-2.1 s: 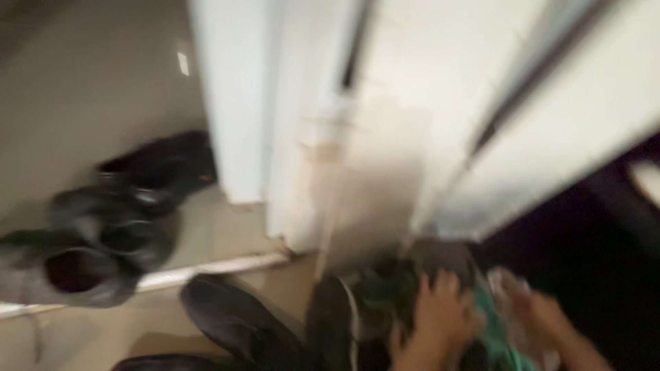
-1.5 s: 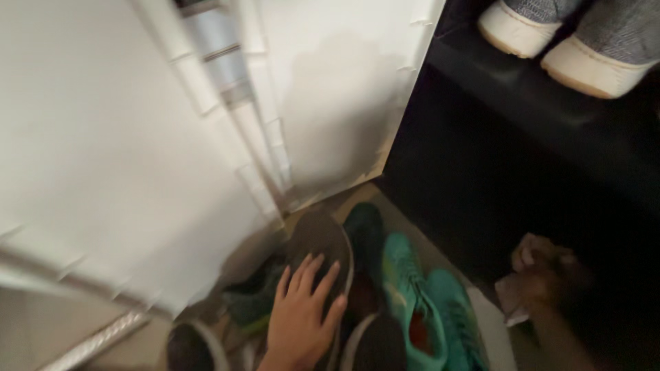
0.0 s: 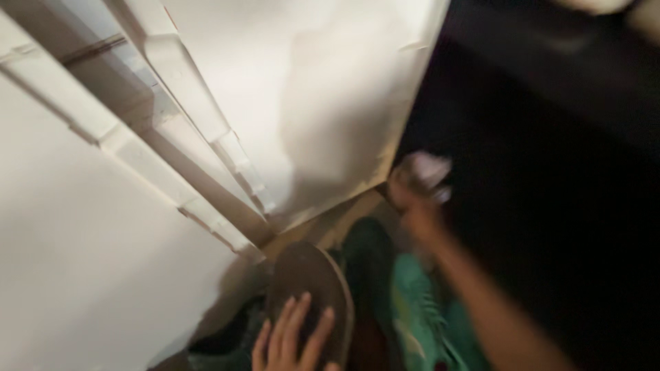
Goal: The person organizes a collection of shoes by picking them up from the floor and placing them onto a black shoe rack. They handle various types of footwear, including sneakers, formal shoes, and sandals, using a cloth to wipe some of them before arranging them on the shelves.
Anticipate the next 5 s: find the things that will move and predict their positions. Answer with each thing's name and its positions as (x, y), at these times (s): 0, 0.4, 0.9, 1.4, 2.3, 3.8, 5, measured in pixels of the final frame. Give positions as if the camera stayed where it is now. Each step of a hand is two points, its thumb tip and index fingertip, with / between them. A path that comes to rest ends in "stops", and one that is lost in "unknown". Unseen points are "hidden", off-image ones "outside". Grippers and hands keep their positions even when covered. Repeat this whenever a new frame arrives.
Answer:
pale pink cloth: (428, 177) (538, 279) (544, 318) (538, 295) (534, 298) (429, 164) outside
left hand: (334, 351)/(326, 311) (329, 354)/(321, 307) (330, 359)/(323, 310) (334, 353)/(325, 308) (333, 354)/(327, 307) (322, 331)/(324, 306) outside
right hand: (398, 196)/(392, 185) (497, 252)/(491, 239) (499, 325)/(497, 317) (500, 302)/(487, 255) (487, 307)/(484, 266) (408, 197)/(398, 170) (517, 370)/(515, 355)

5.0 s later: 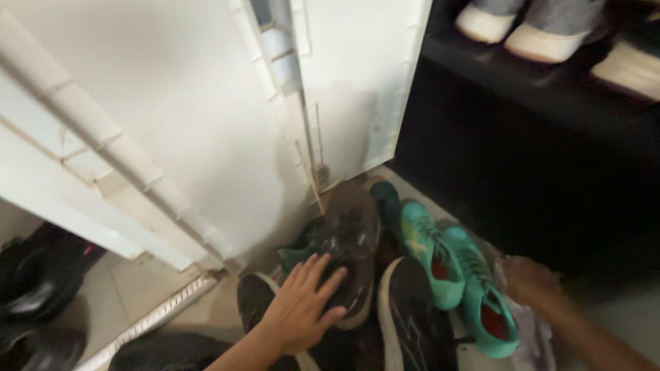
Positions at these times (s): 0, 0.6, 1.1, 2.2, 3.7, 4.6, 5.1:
pale pink cloth: (531, 314) (521, 299) stops
dark gray sneaker with cream sole: (349, 253) (350, 242) (307, 217) (381, 258) (388, 254) (398, 258) (407, 263)
dark gray sneaker with cream sole: (410, 314) (410, 314) (476, 206) (463, 207) (336, 261) (343, 257) (350, 254)
left hand: (346, 308)/(344, 266) (363, 307)/(336, 290) (253, 225)/(293, 229) (396, 305)/(370, 277) outside/(341, 323) (347, 335)/(327, 315) (355, 331)/(345, 301)
right hand: (498, 276)/(497, 270) (476, 319)/(477, 316) (517, 235)/(503, 248) (465, 249)/(486, 251) (387, 323)/(386, 286) (388, 347)/(355, 299) (355, 352)/(349, 298)

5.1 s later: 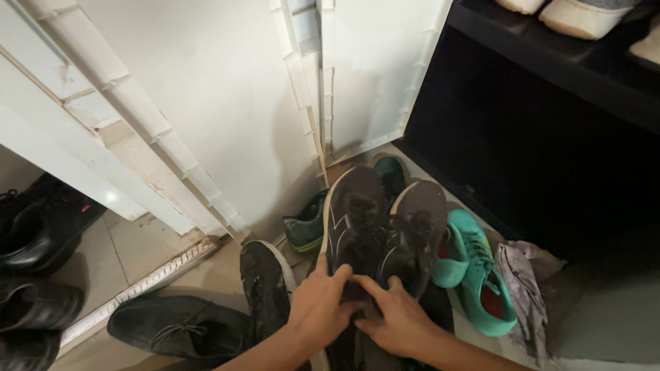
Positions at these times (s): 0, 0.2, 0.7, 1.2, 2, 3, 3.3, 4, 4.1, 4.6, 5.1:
dark gray sneaker with cream sole: (415, 242) (415, 240) (423, 243) (556, 186) (561, 186) (566, 188) stops
dark gray sneaker with cream sole: (356, 232) (356, 230) (360, 235) (371, 236) (379, 229) (388, 223) (377, 228) (373, 229) (374, 226) (447, 170) (524, 157)
left hand: (359, 307)/(349, 277) (360, 308)/(350, 281) (360, 285)/(344, 267) (352, 296)/(336, 274) (334, 289)/(338, 291) (376, 284)/(364, 254) (360, 297)/(340, 244) (344, 304)/(338, 258) (348, 303)/(342, 256) (379, 281)/(378, 242) (360, 274)/(367, 267)
right hand: (358, 327)/(354, 274) (356, 321)/(356, 278) (426, 284)/(422, 247) (533, 214)/(536, 191) (552, 198)/(553, 184) (448, 181)/(446, 170) (366, 301)/(358, 275) (355, 320)/(347, 278) (356, 323)/(350, 276) (436, 231)/(449, 202) (504, 187)/(525, 169)

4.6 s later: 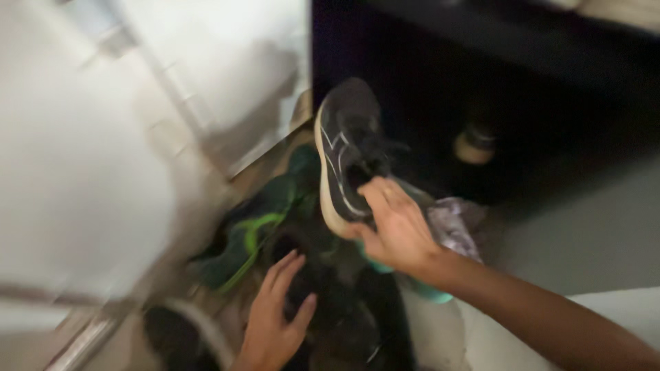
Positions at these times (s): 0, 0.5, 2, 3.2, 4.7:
dark gray sneaker with cream sole: (353, 157) (432, 113) hidden (431, 113) (431, 113)
black sneaker with white sole: (186, 335) hidden outside (244, 236) (350, 67)
left hand: (313, 298)/(301, 255) (306, 277)/(312, 266) (188, 360)/(175, 332) (224, 326)/(215, 288) (283, 279)/(272, 240)
right hand: (357, 227)/(361, 193) (420, 150)/(434, 128) (241, 296)/(229, 288) (325, 304)/(326, 276) (358, 86)/(370, 47)

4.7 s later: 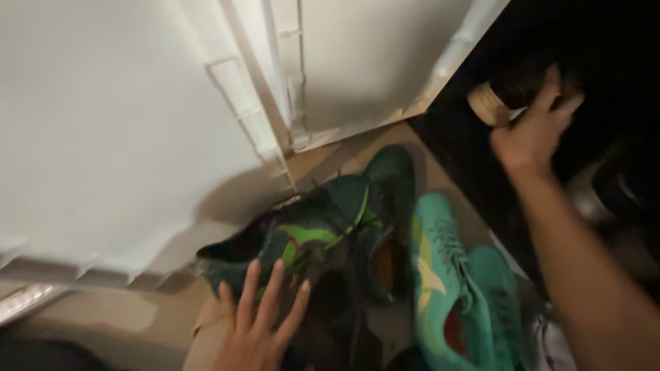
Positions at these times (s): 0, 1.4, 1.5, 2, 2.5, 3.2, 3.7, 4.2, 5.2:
black sneaker with white sole: (516, 91) (567, 133) (567, 133) (567, 133) (567, 133) (567, 133) (567, 133) (567, 133) (540, 110)
black sneaker with white sole: (330, 325) outside outside (421, 315) (504, 213) (493, 207) (476, 213) (360, 268) (330, 279)
dark green cleat with lime logo: (294, 235) (294, 235) (294, 235) (294, 235) (294, 235) (294, 235) (295, 236) (281, 220) (289, 221)
left hand: (299, 332)/(307, 282) outside/(280, 355) outside/(291, 369) outside/(328, 306) (311, 356)/(317, 256) (313, 328)/(312, 250) (266, 305)/(258, 269) (262, 306)/(247, 285) (279, 320)/(276, 298)
right hand: (502, 117)/(555, 71) outside outside outside/(385, 329) (487, 254)/(526, 224) (488, 250)/(520, 223) (471, 268)/(500, 242) outside (494, 170)/(529, 151)

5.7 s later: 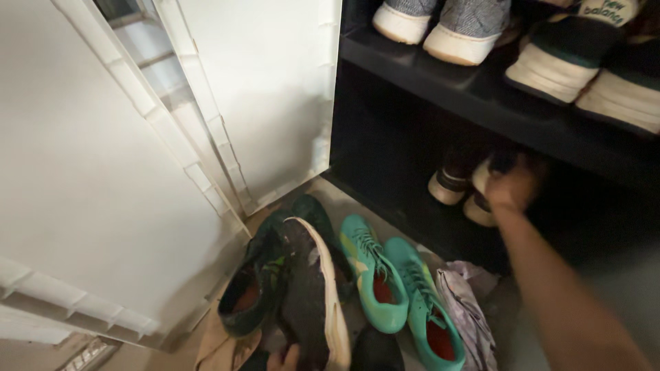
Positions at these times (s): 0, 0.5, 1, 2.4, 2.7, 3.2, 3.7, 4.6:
black sneaker with white sole: (500, 170) (517, 175) (470, 156) stops
black sneaker with white sole: (311, 299) (308, 293) (308, 301) (519, 178) (508, 181) (505, 189) stops
dark green cleat with lime logo: (258, 276) (258, 276) (258, 276) (258, 276) (258, 276) (261, 270) (269, 267) (406, 154)
left hand: (299, 340)/(294, 322) (311, 361)/(295, 336) (306, 339)/(284, 315) (282, 297)/(284, 261) (285, 306)/(288, 265) (254, 329)/(226, 281) (254, 339)/(232, 291) (267, 334)/(244, 313)
right hand: (494, 170)/(525, 149) (519, 180)/(549, 155) (337, 283)/(324, 232) (483, 165)/(509, 130) (475, 163)/(506, 136) (368, 227)/(362, 200) (258, 345)/(259, 319) (393, 177)/(407, 151)

